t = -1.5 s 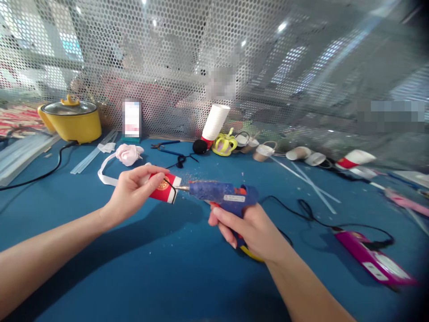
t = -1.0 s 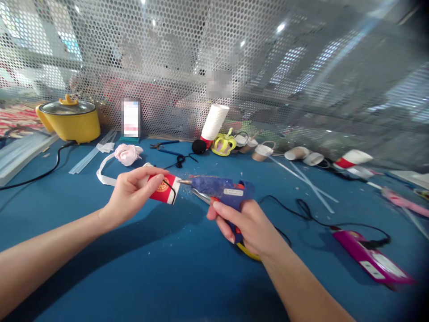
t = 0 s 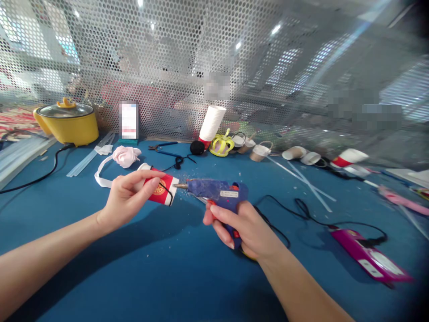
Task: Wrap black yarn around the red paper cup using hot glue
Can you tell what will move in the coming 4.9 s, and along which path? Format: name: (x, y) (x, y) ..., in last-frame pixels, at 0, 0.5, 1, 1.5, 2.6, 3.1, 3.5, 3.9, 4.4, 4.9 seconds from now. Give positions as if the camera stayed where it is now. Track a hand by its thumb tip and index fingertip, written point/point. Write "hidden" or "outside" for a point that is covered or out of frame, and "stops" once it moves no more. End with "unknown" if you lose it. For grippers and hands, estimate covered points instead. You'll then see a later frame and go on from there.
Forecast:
red and white paper cup: (160, 188) (160, 188) (160, 188) (159, 187) (159, 187) (157, 184) (160, 193) (162, 194) (164, 196) (166, 197)
blue hot glue gun: (219, 192) (221, 194) (220, 191) (219, 197) (228, 167) (212, 175) (220, 184) stops
black yarn strand: (170, 192) (169, 190) (170, 192) (168, 187) (169, 191) (168, 187) (167, 186) (172, 180) (179, 176) (179, 179)
left hand: (157, 180)/(164, 178) (159, 176)/(164, 175) (159, 179)/(165, 178) (160, 173)/(164, 174) (158, 178)/(164, 176) (156, 175)/(162, 172) (157, 177)/(170, 179) (164, 182)/(168, 174) (167, 184)/(170, 177) (166, 185)/(171, 179)
right hand: (209, 203)/(207, 220) (209, 204)/(207, 217) (208, 201)/(205, 214) (206, 207)/(203, 219) (218, 176)/(221, 182) (212, 176)/(218, 182) (163, 192)/(171, 191) (176, 183)/(179, 181) (184, 179)/(184, 173) (184, 180)/(184, 176)

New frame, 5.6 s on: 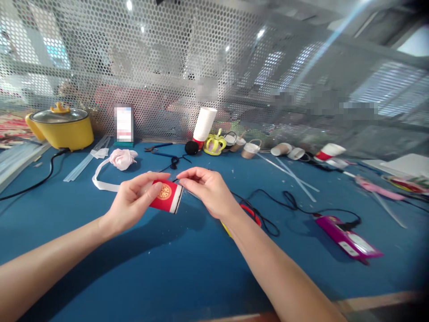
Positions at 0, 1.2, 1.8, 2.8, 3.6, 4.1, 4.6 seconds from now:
red and white paper cup: (164, 195) (159, 189) (159, 186) (158, 182) (150, 197) (155, 194) (159, 201)
black yarn strand: (177, 182) (177, 185) (177, 184) (178, 182) (169, 186) (173, 188) (174, 195)
left hand: (162, 184)/(168, 178) (157, 176)/(163, 170) (159, 174)/(158, 153) (144, 152)/(153, 159) (153, 169)/(165, 169) (163, 184)/(168, 174) (167, 187)/(172, 186)
right hand: (179, 180)/(177, 179) (180, 180)/(174, 179) (176, 181)/(172, 180) (183, 178)/(176, 177) (177, 189)/(167, 187) (180, 181)/(167, 180) (176, 181)/(159, 180)

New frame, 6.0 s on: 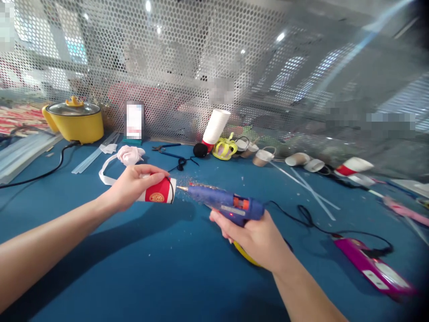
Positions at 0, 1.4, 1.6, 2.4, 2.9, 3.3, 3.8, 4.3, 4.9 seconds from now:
black yarn strand: (171, 186) (172, 189) (172, 189) stops
left hand: (167, 174)/(167, 175) (167, 175)/(169, 179) (168, 177)/(170, 181) (168, 175)/(169, 178) (168, 177)/(170, 179) (169, 179)/(172, 180) (169, 183)/(173, 182) (166, 186)/(174, 185) (168, 177)/(170, 178)
right hand: (211, 214)/(216, 224) (210, 215)/(212, 221) (210, 214)/(213, 221) (213, 211)/(217, 229) (215, 214)/(218, 230) (216, 210)/(217, 226) (218, 208)/(220, 229) (220, 211)/(224, 231) (216, 216)/(220, 235)

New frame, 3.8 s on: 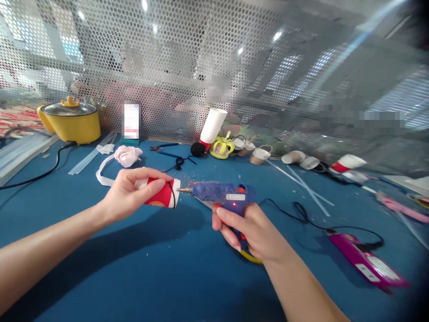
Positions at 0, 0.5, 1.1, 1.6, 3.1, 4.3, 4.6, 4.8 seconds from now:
red and white paper cup: (160, 192) (160, 191) (157, 193) (158, 193) (164, 195) (164, 192) (168, 199) (170, 203)
blue hot glue gun: (225, 196) (227, 197) (224, 202) (225, 201) (214, 171) (222, 177) stops
left hand: (166, 181)/(170, 181) (163, 185)/(171, 184) (165, 176)/(167, 177) (166, 175)/(168, 177) (166, 207)/(180, 204) (166, 203)/(179, 201) (168, 212)/(183, 211) (169, 210)/(183, 209)
right hand: (215, 206)/(217, 226) (217, 209)/(221, 228) (212, 213)/(217, 232) (212, 213)/(217, 230) (216, 172)/(220, 182) (191, 168)/(185, 202) (190, 170)/(163, 180) (181, 187)/(174, 187)

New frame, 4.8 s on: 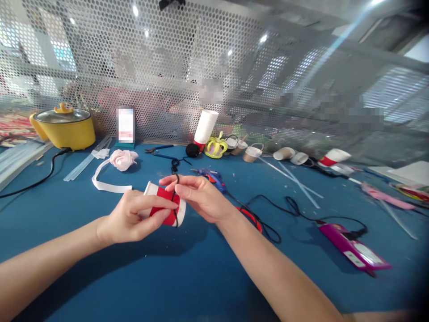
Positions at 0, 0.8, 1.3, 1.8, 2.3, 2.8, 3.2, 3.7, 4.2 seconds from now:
red and white paper cup: (165, 204) (160, 205) (162, 207) (162, 206) (160, 205) (160, 202) (160, 200) (157, 197) (150, 188)
black yarn strand: (174, 191) (182, 188) (181, 189) (181, 190) (180, 190) (179, 191) (179, 192) (177, 193) (166, 185)
left hand: (164, 210)/(177, 209) (169, 192)/(170, 193) (169, 195)/(172, 196) (167, 196)/(170, 195) (167, 196)/(171, 194) (163, 198)/(171, 196) (162, 200)/(172, 200) (160, 195)/(166, 194) (154, 179)/(158, 176)
right hand: (174, 188)/(167, 188) (183, 170)/(183, 177) (180, 172)/(181, 180) (178, 175)/(179, 181) (178, 174)/(179, 181) (176, 177)/(177, 185) (174, 178)/(176, 186) (173, 179)/(175, 191) (179, 189)/(178, 194)

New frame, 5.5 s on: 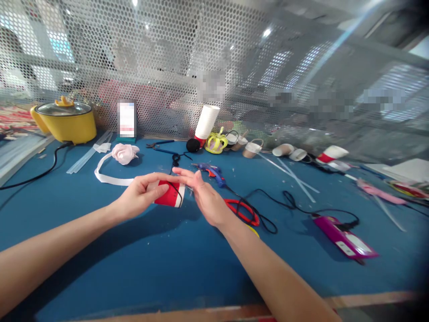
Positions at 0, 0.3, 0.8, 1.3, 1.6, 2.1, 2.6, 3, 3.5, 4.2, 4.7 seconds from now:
red and white paper cup: (166, 193) (163, 191) (157, 183) (159, 186) (161, 185) (158, 180) (159, 181) stops
blue hot glue gun: (212, 171) (212, 171) (212, 171) (211, 169) (226, 155) (221, 183) (218, 182) (217, 180) (218, 177) (216, 178) (220, 169)
black yarn strand: (178, 191) (176, 187) (171, 179) (172, 182) (172, 183) (169, 179) (170, 180) stops
left hand: (169, 185)/(177, 181) (168, 181)/(173, 181) (164, 173)/(167, 172) (165, 175)/(167, 175) (165, 174)/(168, 174) (162, 172)/(165, 170) (163, 174)/(166, 171) (163, 174)/(167, 172) (163, 177)/(166, 174) stops
right hand: (197, 169)/(170, 179) (200, 168)/(195, 176) (241, 176)/(245, 188) (214, 179)/(215, 176) (218, 166)/(217, 169) (207, 198)/(213, 206) (207, 201)/(222, 214) (208, 200)/(222, 212) (209, 196)/(216, 206) (208, 197)/(213, 205) (210, 191)/(213, 197)

